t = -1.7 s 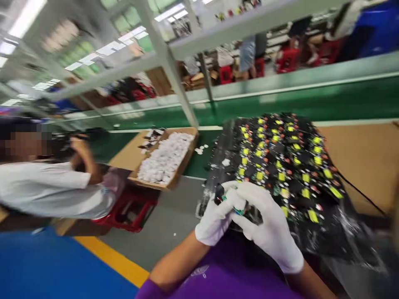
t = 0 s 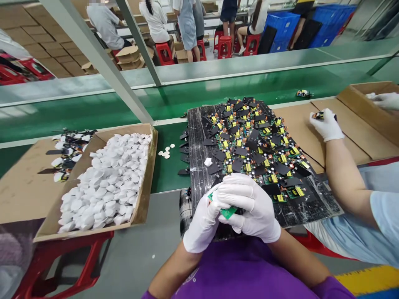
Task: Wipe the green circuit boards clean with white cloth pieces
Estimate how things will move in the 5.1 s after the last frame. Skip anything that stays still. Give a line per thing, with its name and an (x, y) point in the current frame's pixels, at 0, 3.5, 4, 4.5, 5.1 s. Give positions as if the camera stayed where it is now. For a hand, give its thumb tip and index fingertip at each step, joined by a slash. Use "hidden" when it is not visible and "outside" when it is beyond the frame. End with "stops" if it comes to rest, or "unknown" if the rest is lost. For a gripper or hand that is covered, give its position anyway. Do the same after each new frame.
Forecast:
green circuit board with black tab: (226, 208) (234, 209) (233, 205) (236, 200) (216, 213)
white cloth piece: hidden hidden (233, 200) (233, 199) (195, 208)
left hand: (220, 199)/(224, 184) (229, 193)/(237, 190) (227, 194)/(231, 201) (219, 194)/(233, 200) (227, 224)/(242, 219)

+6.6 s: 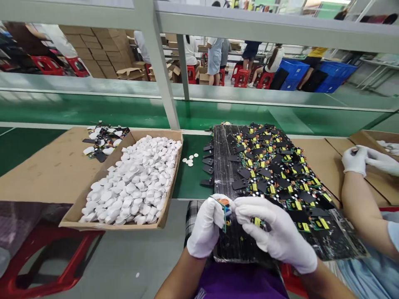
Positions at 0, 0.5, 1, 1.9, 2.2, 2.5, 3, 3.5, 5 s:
green circuit board with black tab: (226, 214) (255, 208) (263, 209) (270, 218) (270, 219) (268, 217) (260, 198) (265, 210) (245, 197)
left hand: (211, 196)/(229, 206) (241, 202)/(251, 190) (254, 194)/(263, 200) (282, 225)/(284, 222) (281, 228)/(281, 215) (280, 225)/(278, 216) (254, 195)/(262, 187) (270, 220)/(269, 193) (249, 199)/(245, 181)
right hand: (244, 224)/(237, 215) (262, 214)/(265, 201) (282, 200)/(272, 189) (280, 226)/(266, 211) (281, 226)/(270, 218) (278, 221)/(265, 215) (281, 204)/(277, 191) (272, 209)/(266, 195) (261, 209)/(257, 196)

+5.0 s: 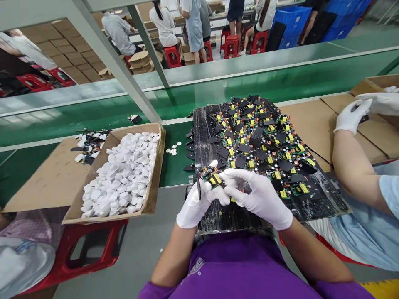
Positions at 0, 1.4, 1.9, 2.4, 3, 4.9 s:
green circuit board with black tab: (212, 179) hidden hidden (238, 180) (227, 185) (228, 189)
right hand: (227, 188)/(222, 177) (331, 107)/(333, 101) (283, 102)/(278, 102) (226, 194)/(226, 171) (221, 203)/(224, 174) (219, 196)/(219, 183)

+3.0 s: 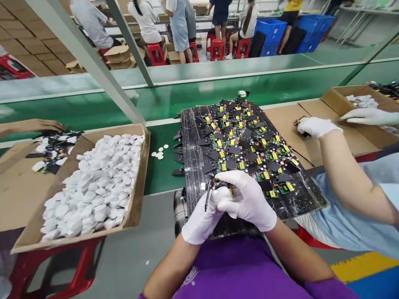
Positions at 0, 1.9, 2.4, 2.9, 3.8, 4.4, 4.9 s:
green circuit board with black tab: (221, 190) (221, 194) (220, 194) (220, 191) (222, 190) (218, 190) (212, 196)
right hand: (215, 210)/(216, 178) (213, 202)/(212, 189) (214, 199)/(211, 179) (214, 198)/(212, 177) (213, 198)/(209, 186) (208, 207)/(211, 172) (213, 205)/(206, 187)

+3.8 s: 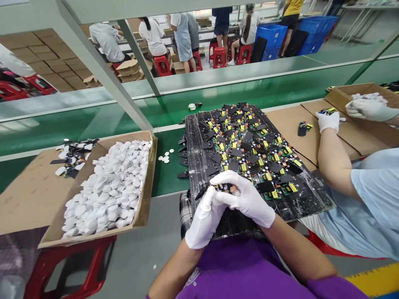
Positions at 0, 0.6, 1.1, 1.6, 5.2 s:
green circuit board with black tab: (223, 190) (220, 190) (216, 194) (209, 187) (79, 136)
left hand: (218, 185)/(223, 191) (212, 185)/(213, 204) (208, 194)/(215, 210) (218, 186)/(225, 189) unknown
right hand: (214, 197)/(210, 186) (211, 207)/(213, 174) (215, 205)/(208, 188) (211, 201)/(200, 186) (179, 210)/(169, 201)

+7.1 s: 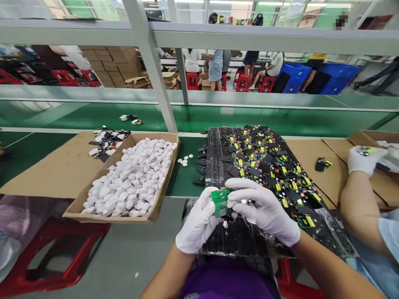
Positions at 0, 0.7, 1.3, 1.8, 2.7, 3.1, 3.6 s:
green circuit board with black tab: (221, 202) (249, 204) (242, 205) (248, 207) (254, 216) (256, 215) (247, 213)
white cloth piece: hidden hidden hidden (243, 201) (250, 206) (254, 209) (249, 207)
left hand: (216, 201)/(221, 193) (251, 213)/(255, 214) (245, 203)/(242, 191) unknown
right hand: (233, 206)/(227, 201) (241, 203)/(240, 200) (242, 215)/(241, 206) (253, 226)/(246, 200) (260, 234)/(253, 215) (261, 237)/(249, 207) (260, 233)/(245, 203)

